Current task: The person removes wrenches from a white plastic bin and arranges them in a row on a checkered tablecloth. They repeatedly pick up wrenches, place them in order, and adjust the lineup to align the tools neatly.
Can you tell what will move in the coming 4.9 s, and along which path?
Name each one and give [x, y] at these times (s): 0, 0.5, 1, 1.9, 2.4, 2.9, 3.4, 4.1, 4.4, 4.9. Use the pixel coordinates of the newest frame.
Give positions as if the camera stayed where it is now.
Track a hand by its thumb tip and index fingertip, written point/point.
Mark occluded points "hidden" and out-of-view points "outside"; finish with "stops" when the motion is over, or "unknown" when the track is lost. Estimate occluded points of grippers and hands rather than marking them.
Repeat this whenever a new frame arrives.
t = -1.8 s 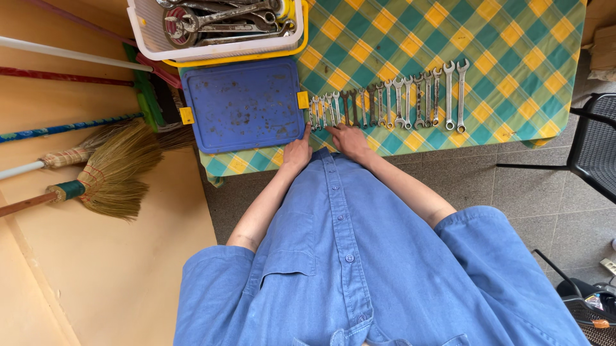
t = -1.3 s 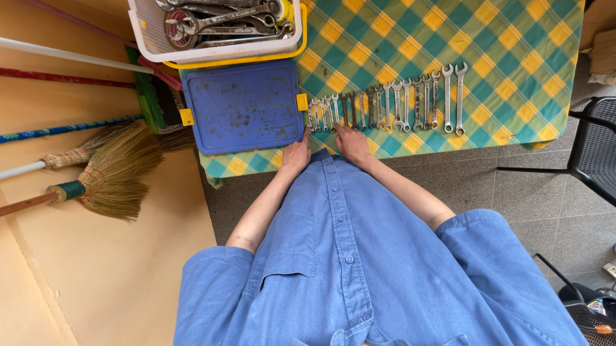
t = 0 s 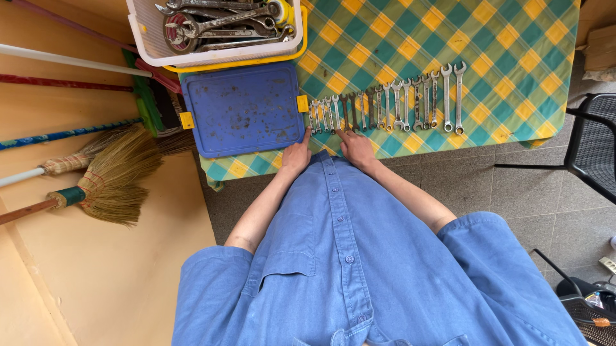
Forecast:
shiny silver combination wrench: hidden hidden hidden hidden hidden outside [385, 84] [478, 111] [492, 100] [467, 97]
left hand: [308, 151]/[306, 125] [306, 143]/[306, 118] [220, 62]/[218, 38] [181, 29]/[180, 13] [185, 27]/[184, 13] [199, 30]/[193, 13] [353, 106]/[360, 113] [424, 141]/[420, 135] [388, 149]/[384, 139] [381, 153]/[381, 144]
right hand: [342, 144]/[337, 130] [336, 137]/[330, 122] [285, 15]/[277, 5] outside outside outside [398, 82]/[392, 78] [480, 115]/[477, 108] [492, 101]/[490, 97] [465, 98]/[464, 94]

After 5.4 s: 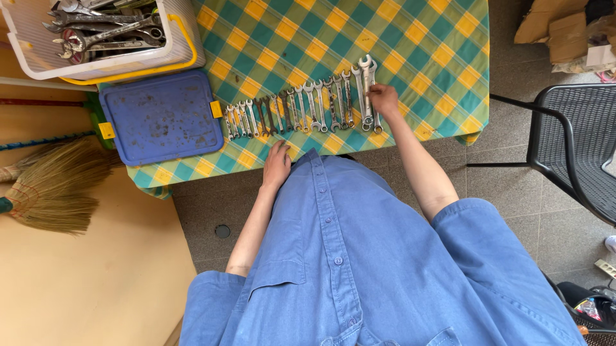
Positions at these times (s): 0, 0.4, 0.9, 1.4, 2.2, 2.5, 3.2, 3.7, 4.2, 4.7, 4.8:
shiny silver combination wrench: [367, 91] [405, 88] [377, 97] [387, 100] [364, 103] [371, 101] [362, 97] [357, 97] [357, 99] [358, 92] [358, 92]
right hand: [366, 91]/[369, 87] [399, 86]/[404, 86] [369, 94]/[379, 92] [380, 93]/[390, 94] [358, 98]/[367, 95] [365, 97]/[374, 95] [357, 94]/[363, 89] [352, 98]/[359, 92] [354, 104]/[360, 96] [368, 107]/[375, 97] [374, 104]/[382, 93]

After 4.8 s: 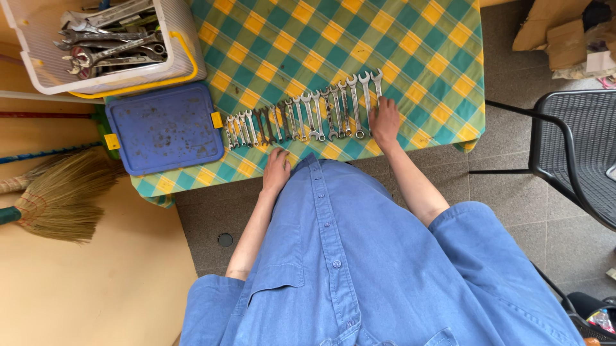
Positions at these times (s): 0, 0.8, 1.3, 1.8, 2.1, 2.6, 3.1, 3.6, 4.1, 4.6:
long silver combination wrench: [380, 101] [392, 96] stops
long dark rusty wrench: hidden hidden hidden hidden hidden [152, 35] [132, 7] [209, 77] [283, 128] [386, 117]
left hand: [287, 161]/[286, 152] [239, 144]/[243, 134] [49, 45]/[46, 33] [76, 51]/[65, 38] [74, 50]/[64, 41] [71, 49]/[64, 42] [67, 47]/[63, 42] [115, 60]/[122, 47] [261, 116]/[271, 113] [307, 122]/[309, 118]
right hand: [373, 110]/[380, 99] [367, 106]/[377, 92] [175, 4]/outside [135, 28]/[129, 15] [124, 30]/[123, 20] [135, 32]/[136, 27] [92, 10]/[96, 15] [179, 98]/[177, 101] [263, 142]/[267, 135] [381, 126]/[384, 124]

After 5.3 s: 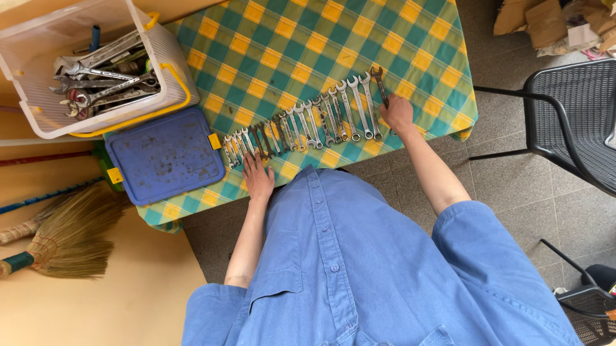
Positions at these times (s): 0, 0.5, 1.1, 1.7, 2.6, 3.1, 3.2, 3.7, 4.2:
left hand: [270, 167]/[255, 151] [271, 169]/[256, 152] [271, 168]/[256, 151] [271, 168]/[257, 150] [119, 137]/[112, 124] [25, 105]/[21, 99] [23, 104]/[22, 99] [27, 105]/[16, 96] [26, 104]/[1, 92]
right hand: [381, 104]/[390, 104] [381, 108]/[390, 104] [382, 112]/[390, 108] [385, 105]/[391, 105] [272, 39]/[274, 38] [90, 86]/[88, 75] [102, 91]/[95, 78] [107, 89]/[97, 82] [82, 74]/[82, 62]

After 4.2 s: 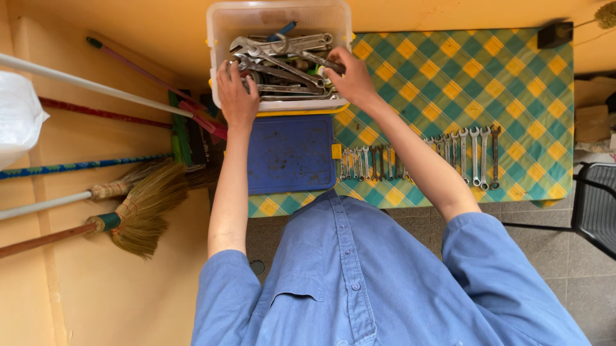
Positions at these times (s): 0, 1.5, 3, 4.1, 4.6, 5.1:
long silver combination wrench: [484, 158] [484, 158] [484, 158] [484, 158] [494, 157] [517, 161]
long dark rusty wrench: [496, 157] [496, 157] [496, 157] [525, 159] [538, 164] [538, 164]
dark combination wrench: [313, 58] [535, 159] [532, 157] [527, 154] [507, 152] [517, 153]
left hand: [248, 77]/[235, 61] [393, 185]/[390, 166] [389, 185]/[385, 165] stops
right hand: [325, 70]/[331, 59] [544, 164]/[538, 162] [536, 163]/[543, 163] [525, 159]/[534, 159] [508, 157]/[517, 159] [521, 159]/[531, 156]

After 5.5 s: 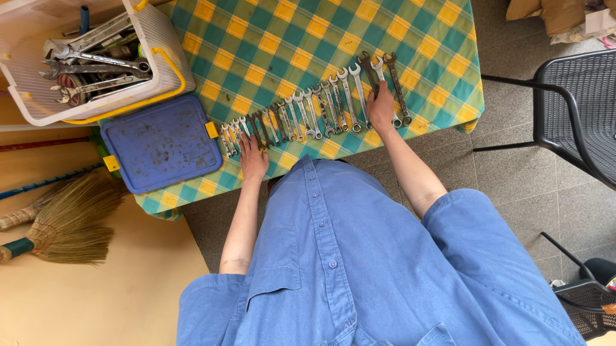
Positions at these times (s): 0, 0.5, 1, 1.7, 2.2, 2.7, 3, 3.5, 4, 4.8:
dark combination wrench: [374, 85] [370, 90] [371, 92] [372, 92] [372, 92] [372, 92] [372, 92] [372, 92] [373, 96] [374, 99]
right hand: [372, 92]/[378, 85] [368, 100]/[375, 97] [362, 124]/[368, 116] [376, 124]/[380, 109] [385, 110]/[394, 102] [385, 96]/[394, 98] [385, 92]/[393, 93] [371, 118]/[383, 111] [372, 125]/[383, 120] [386, 123]/[395, 119]

